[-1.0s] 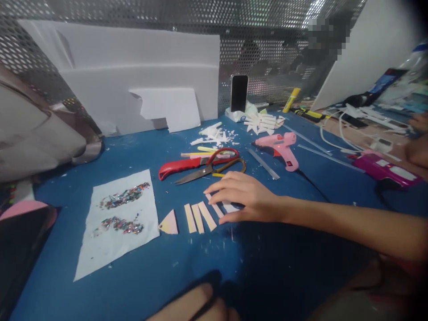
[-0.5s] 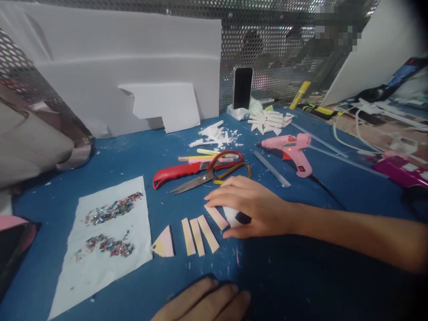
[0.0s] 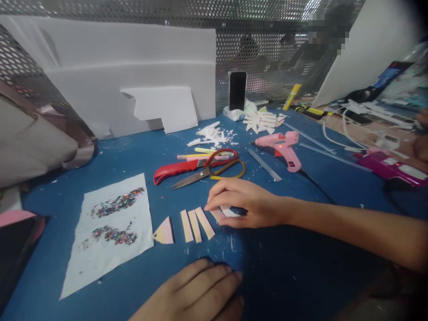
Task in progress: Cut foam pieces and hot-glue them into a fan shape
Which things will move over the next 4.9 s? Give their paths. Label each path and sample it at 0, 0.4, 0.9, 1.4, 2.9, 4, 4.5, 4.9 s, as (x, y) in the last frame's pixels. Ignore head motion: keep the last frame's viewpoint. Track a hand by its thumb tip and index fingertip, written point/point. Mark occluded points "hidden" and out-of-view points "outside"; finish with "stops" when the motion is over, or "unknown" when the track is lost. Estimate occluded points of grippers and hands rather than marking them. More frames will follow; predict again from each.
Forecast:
pink-yellow foam strip with white back: (217, 215) (213, 215) (220, 201) (247, 221) (248, 205) (236, 216) (231, 211) (211, 212)
right hand: (221, 224)/(208, 211) (223, 211)/(216, 216) (225, 204)/(221, 202) (225, 196)/(227, 193) (243, 206)/(241, 209) (237, 203)/(232, 196) (235, 201)/(232, 197) (214, 197)/(202, 205)

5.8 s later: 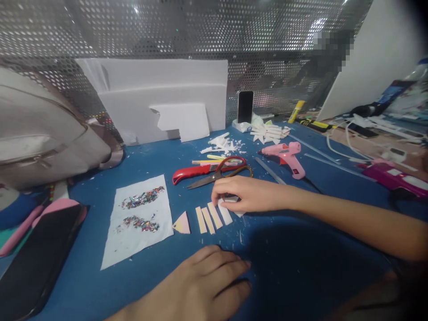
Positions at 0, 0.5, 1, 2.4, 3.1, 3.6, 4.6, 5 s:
pink-yellow foam strip with white back: (225, 212) (223, 212) (221, 190) (218, 182) (222, 182) (219, 191) (222, 209) (222, 209)
right hand: (226, 204)/(218, 208) (231, 225)/(217, 206) (224, 195)/(207, 192) (221, 165)/(213, 186) (221, 165)/(219, 191) (222, 190)/(214, 190) (221, 230)/(212, 205) (221, 233)/(212, 206)

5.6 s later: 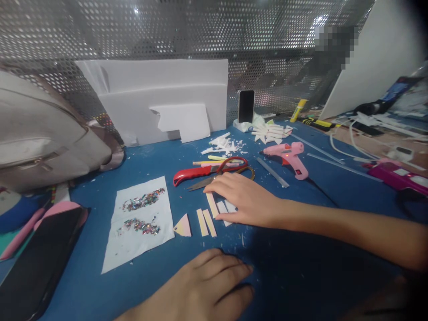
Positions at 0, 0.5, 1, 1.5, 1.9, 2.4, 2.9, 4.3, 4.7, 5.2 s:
pink-yellow foam strip with white back: (223, 211) (223, 211) (223, 211) (223, 211) (223, 211) (223, 211) (223, 211) (219, 186) (228, 180) (232, 182)
pink-yellow foam strip with white back: (213, 205) (210, 203) (212, 202) (210, 205) (213, 206) (219, 223) (215, 222) stops
right hand: (216, 219)/(208, 195) (217, 215)/(203, 195) (217, 202)/(211, 197) (218, 204)/(217, 202) (221, 206)/(217, 205) (224, 235)/(222, 220) (229, 227)/(219, 206) (224, 171)/(218, 186) (222, 164)/(220, 181) (221, 169)/(224, 187)

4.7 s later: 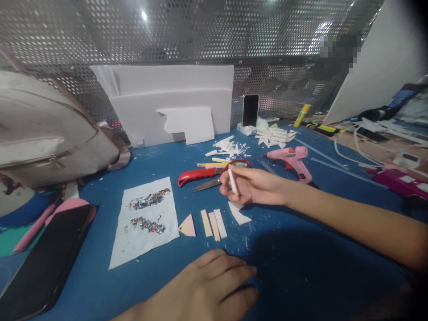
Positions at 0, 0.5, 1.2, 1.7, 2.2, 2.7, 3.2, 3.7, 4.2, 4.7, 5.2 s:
pink-yellow foam strip with white back: (233, 182) (238, 183) (224, 210) (234, 221) (230, 218) (229, 216) (228, 212) stops
pink-yellow foam strip with white back: (215, 226) (215, 226) (215, 226) (215, 226) (215, 226) (215, 226) (215, 226) (213, 225) (215, 213) (214, 235) (214, 240)
right hand: (228, 167)/(225, 183) (227, 171)/(229, 189) (231, 206)/(221, 208) (231, 207)/(224, 214) (233, 221)/(227, 217) (233, 228)/(221, 210) (222, 239)/(212, 207) (216, 245)/(212, 215) (226, 225)/(208, 205) (221, 224)/(209, 220) (220, 232)/(220, 232)

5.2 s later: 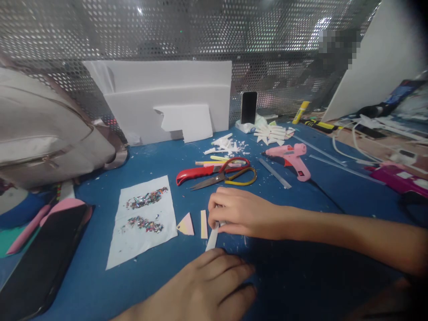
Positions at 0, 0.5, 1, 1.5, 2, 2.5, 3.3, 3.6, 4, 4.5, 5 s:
pink-yellow foam strip with white back: (219, 220) (219, 220) (219, 220) (219, 220) (219, 220) (219, 211) (219, 208) (219, 215) (214, 220) stops
pink-yellow foam strip with white back: (213, 238) (215, 243) (220, 244) (209, 224) (211, 220) (211, 219) (211, 219) (211, 219) (212, 220) stops
left hand: (248, 313)/(257, 290) outside/(259, 307) outside/(261, 307) outside/(262, 310) outside/(263, 310) outside/(262, 310) outside/(262, 308) outside/(263, 308) outside/(262, 306) outside/(262, 309) outside/(260, 309)
right hand: (218, 231)/(218, 230) (219, 228)/(224, 234) (219, 228)/(218, 233) (214, 210)/(209, 218) (211, 206)/(205, 214) (222, 227)/(212, 202) (220, 227)/(216, 201) (218, 235)/(213, 204) (215, 234)/(206, 210) (204, 244)/(199, 211) (207, 238)/(196, 213)

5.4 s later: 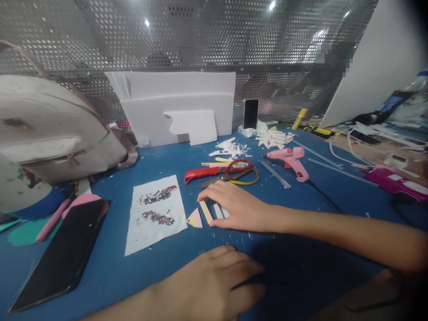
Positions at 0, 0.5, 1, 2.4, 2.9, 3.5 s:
pink-yellow foam strip with white back: (207, 212) (206, 206) (208, 204) (209, 217) stops
left hand: (254, 314)/(264, 290) (250, 311)/(266, 289) (256, 320)/(267, 292) (254, 304)/(266, 290) (257, 300)/(266, 286) (256, 304)/(266, 285)
right hand: (212, 224)/(202, 204) (215, 213)/(199, 199) (211, 207)/(208, 207) (212, 232)/(205, 209) (224, 227)/(213, 203) (232, 223)/(218, 200)

